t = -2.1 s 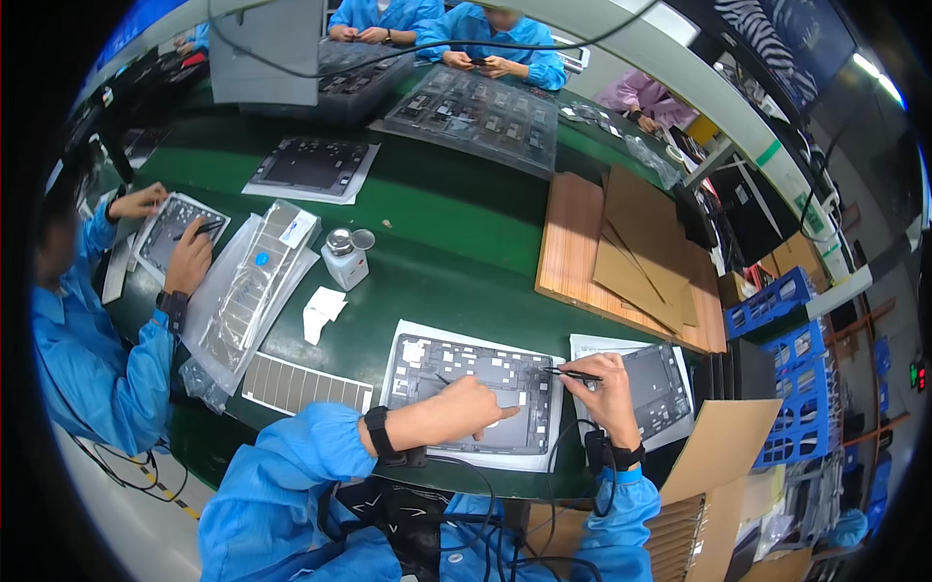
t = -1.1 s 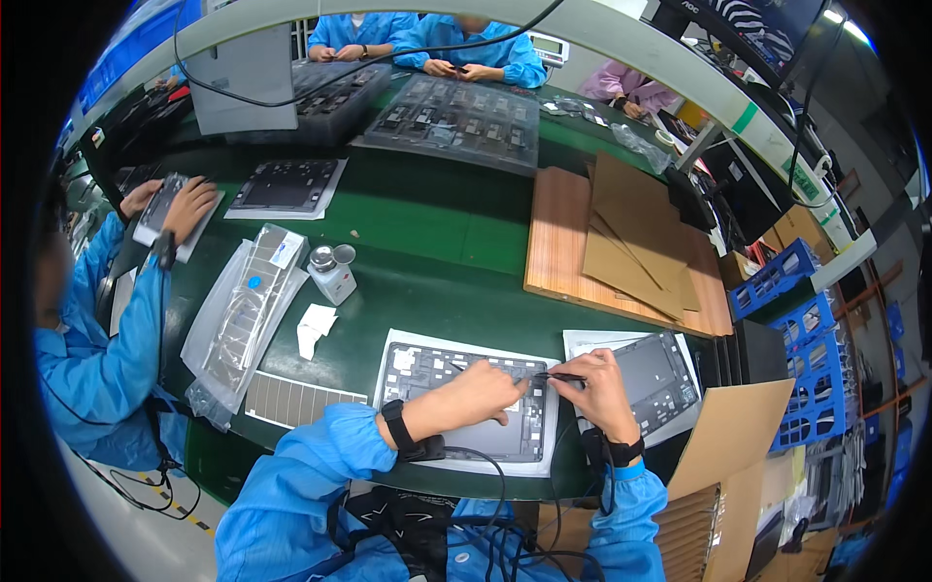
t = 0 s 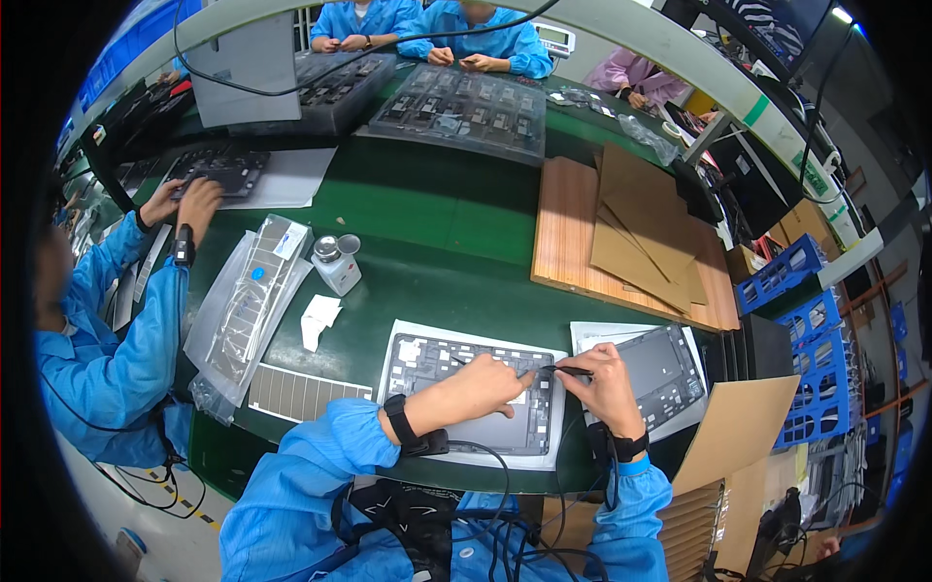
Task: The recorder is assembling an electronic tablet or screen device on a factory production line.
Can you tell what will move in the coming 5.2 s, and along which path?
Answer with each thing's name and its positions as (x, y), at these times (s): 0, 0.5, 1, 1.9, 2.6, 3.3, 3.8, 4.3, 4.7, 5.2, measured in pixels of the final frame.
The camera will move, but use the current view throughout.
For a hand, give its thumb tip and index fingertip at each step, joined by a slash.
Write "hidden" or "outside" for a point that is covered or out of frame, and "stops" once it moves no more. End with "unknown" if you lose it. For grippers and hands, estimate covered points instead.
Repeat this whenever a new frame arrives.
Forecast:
gray tablet housing with white liner: (470, 394) (470, 394) (470, 394) (470, 394) (468, 397) (471, 395) (468, 382) (483, 223) (413, 185) (413, 185)
black tweezers: (569, 370) (569, 371) (573, 367) (663, 450) (567, 433) (570, 426) (572, 421) (566, 239) (595, 329) (625, 460)
crumpled white wipe: hidden hidden hidden hidden hidden (375, 449) (375, 441) (380, 443) (362, 448) (409, 438)
left hand: (509, 414)/(527, 373) (517, 410)/(534, 368) (521, 391)/(542, 361) (519, 388)/(543, 362) (378, 419)/(361, 378) (387, 446)/(379, 405) (384, 438)/(376, 395) (394, 442)/(383, 403) (377, 438)/(370, 408) (428, 429)/(430, 414)
right hand: (560, 375)/(562, 366) (559, 375)/(562, 367) (565, 375)/(569, 363) (653, 438)/(635, 444) (553, 442)/(570, 430) (550, 414)/(555, 379) (546, 419)/(562, 418) (546, 237)/(550, 243) (506, 258)/(501, 258) (621, 436)/(607, 456)

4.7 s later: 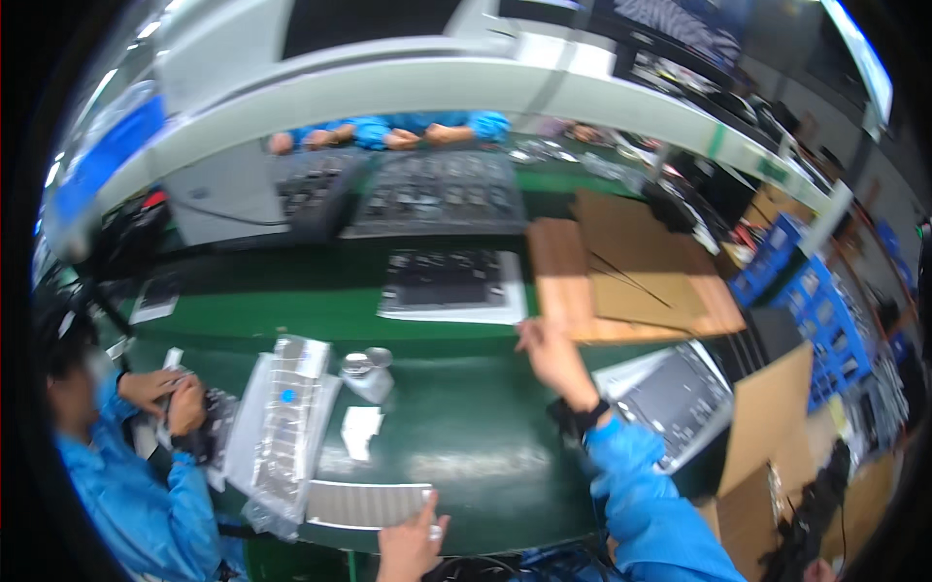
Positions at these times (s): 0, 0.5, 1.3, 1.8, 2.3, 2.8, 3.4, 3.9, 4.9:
gray tablet housing with white liner: (671, 403) (671, 403) (670, 403) (511, 471) (508, 458) (508, 458) (508, 458) (510, 465) (524, 459)
black tweezers: (622, 372) (678, 477) (697, 482) (611, 443) (611, 482) (527, 537) (519, 521) hidden hidden
crumpled white wipe: (435, 533) (480, 514) (466, 502) (452, 523) (483, 548) (489, 519) (493, 498) (506, 429) (496, 438)
left hand: (447, 521)/(434, 496) (496, 502)/(494, 488) (498, 486)/(502, 480) (465, 505)/(465, 505) (455, 521)/(502, 504) (443, 511)/(470, 459) (433, 481)/(469, 441) (522, 525)/(522, 498) (533, 518)/(534, 486)
right hand: (529, 330)/(523, 331) (669, 458)/(661, 479) (681, 460)/(683, 450) (588, 447)/(580, 439) (577, 476)/(573, 469) (495, 533)/(485, 502) (496, 495)/(487, 477) (529, 435)/(515, 420) (506, 439)/(507, 436)

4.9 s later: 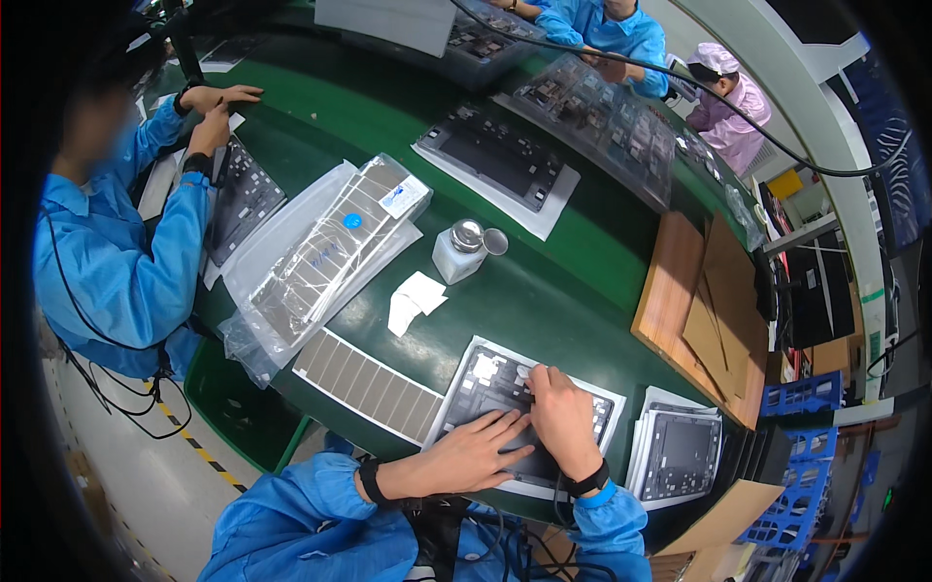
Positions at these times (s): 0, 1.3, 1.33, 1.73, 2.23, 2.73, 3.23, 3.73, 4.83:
black tweezers: hidden (531, 468) (532, 465) (498, 420) (492, 417) (493, 416) (632, 438) (665, 436) (617, 430)
left hand: (511, 477)/(530, 448) (445, 480)/(454, 448) (440, 474)/(453, 442) (430, 450)/(459, 415) (437, 452)/(459, 419) (436, 452)/(458, 418) (416, 448)/(446, 421) (450, 491)/(489, 475) (545, 430)/(571, 412)
right hand: (535, 389)/(539, 387) (519, 453)/(517, 449) (511, 450)/(515, 446) (482, 422)/(491, 408) (476, 421)/(480, 409) (475, 419)/(478, 408) (609, 431)/(617, 423) (655, 430)/(659, 427) (605, 430)/(612, 422)

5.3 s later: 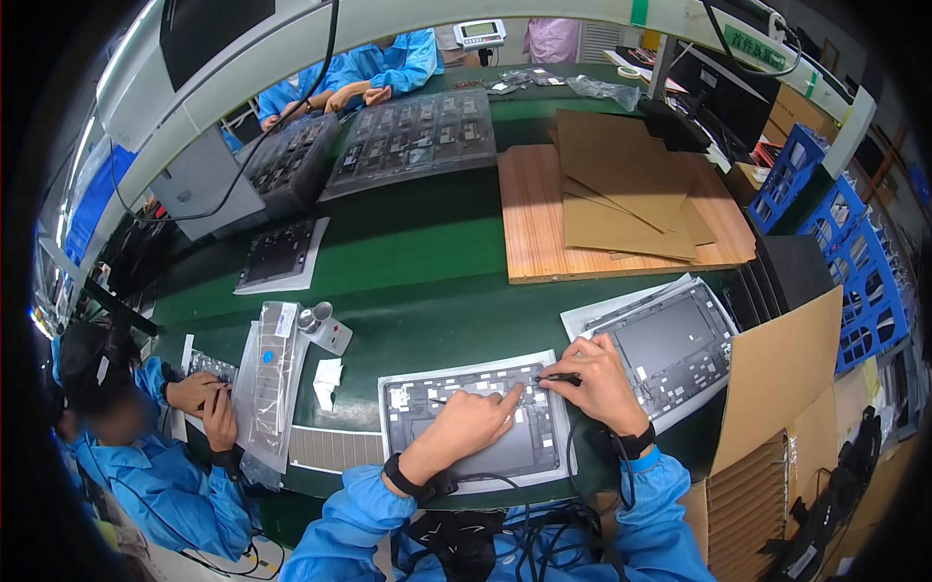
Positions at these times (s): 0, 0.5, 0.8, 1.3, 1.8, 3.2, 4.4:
gray tablet housing with white liner: (472, 425) (472, 425) (472, 425) (472, 425) (477, 417) (378, 225) (378, 225)
black tweezers: (558, 378) (560, 376) (587, 378) (638, 442) (553, 411) hidden (660, 409)
left hand: (508, 416)/(517, 388) (511, 407)/(528, 374) (513, 406)/(532, 375) (511, 406)/(522, 381) (403, 419)/(389, 417) (400, 421)/(404, 413) (503, 419)/(512, 397)
right hand: (545, 385)/(545, 374) (547, 382)/(550, 371) (571, 386)/(577, 372) (619, 431)/(615, 425) (546, 421)/(570, 423) (462, 319)/(465, 308) (640, 402)/(636, 395)

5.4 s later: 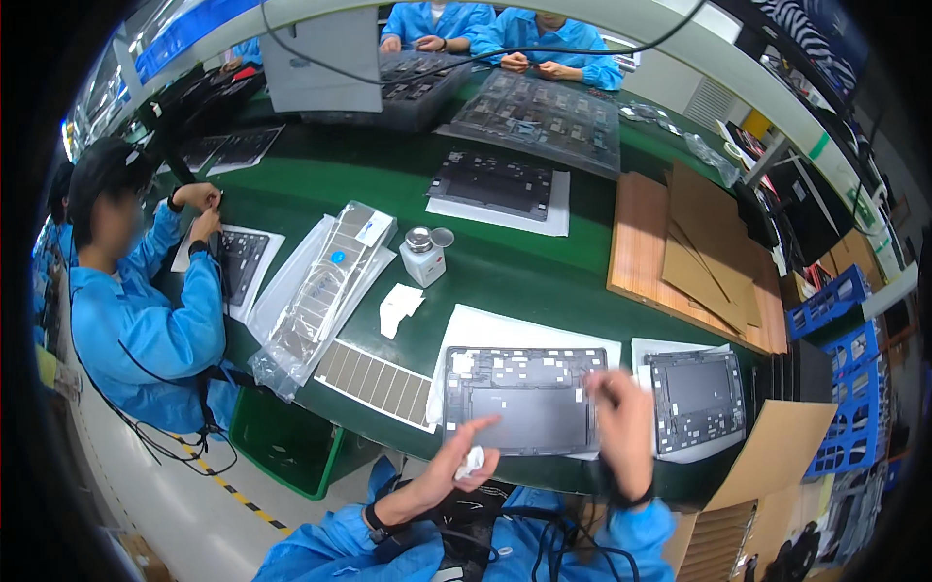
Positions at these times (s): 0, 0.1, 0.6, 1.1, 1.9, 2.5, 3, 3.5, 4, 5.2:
gray tablet housing with white liner: (524, 400) (524, 400) (516, 426) (529, 410) (530, 412) (516, 409) (524, 405) stops
black tweezers: (552, 454) (533, 454) (589, 463) (631, 467) hidden hidden hidden hidden hidden (542, 453)
crumpled white wipe: (470, 463) (478, 454) (653, 492) (616, 471) (575, 423) (541, 375) (538, 372) (550, 376) (545, 374) hidden
left hand: (463, 427)/(501, 423) (443, 421)/(489, 399) (485, 486)/(476, 402) (477, 458)/(462, 392) (503, 444)/(500, 409) (508, 403)/(513, 366) (516, 437)/(528, 400) (515, 436)/(528, 398) unknown
right hand: (594, 393)/(590, 384) (515, 447)/(515, 427) (702, 474)/(682, 468) (616, 460)/(612, 467) (596, 455)/(577, 404) (555, 391)/(549, 368) (551, 391)/(545, 372) (563, 391)/(558, 375) (555, 389)/(552, 372) (515, 430)/(520, 425)

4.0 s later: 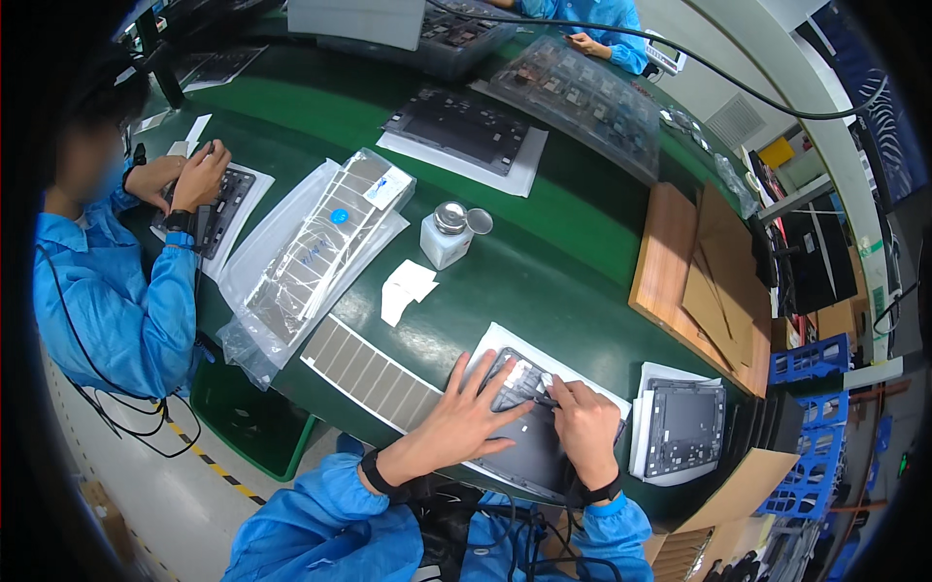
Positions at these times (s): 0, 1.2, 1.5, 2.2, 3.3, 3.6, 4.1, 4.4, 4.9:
gray tablet housing with white liner: (536, 423) (536, 423) (536, 423) (536, 423) (536, 423) (536, 423) (536, 423) (536, 423) (556, 426)
black tweezers: hidden (549, 474) (472, 473) (474, 455) (468, 459) (468, 461) (470, 459) (620, 499) (650, 471)
thin black stick: hidden (387, 406) (379, 395) (361, 370) (362, 371) (363, 370) (362, 371) hidden hidden
right hand: (557, 400)/(558, 382) (524, 448)/(527, 441) (447, 472)/(455, 452) (451, 449)/(463, 441) (449, 453)/(457, 444) (448, 454)/(456, 445) (451, 452)/(457, 445) (593, 471)/(603, 470) (640, 458)/(646, 457)

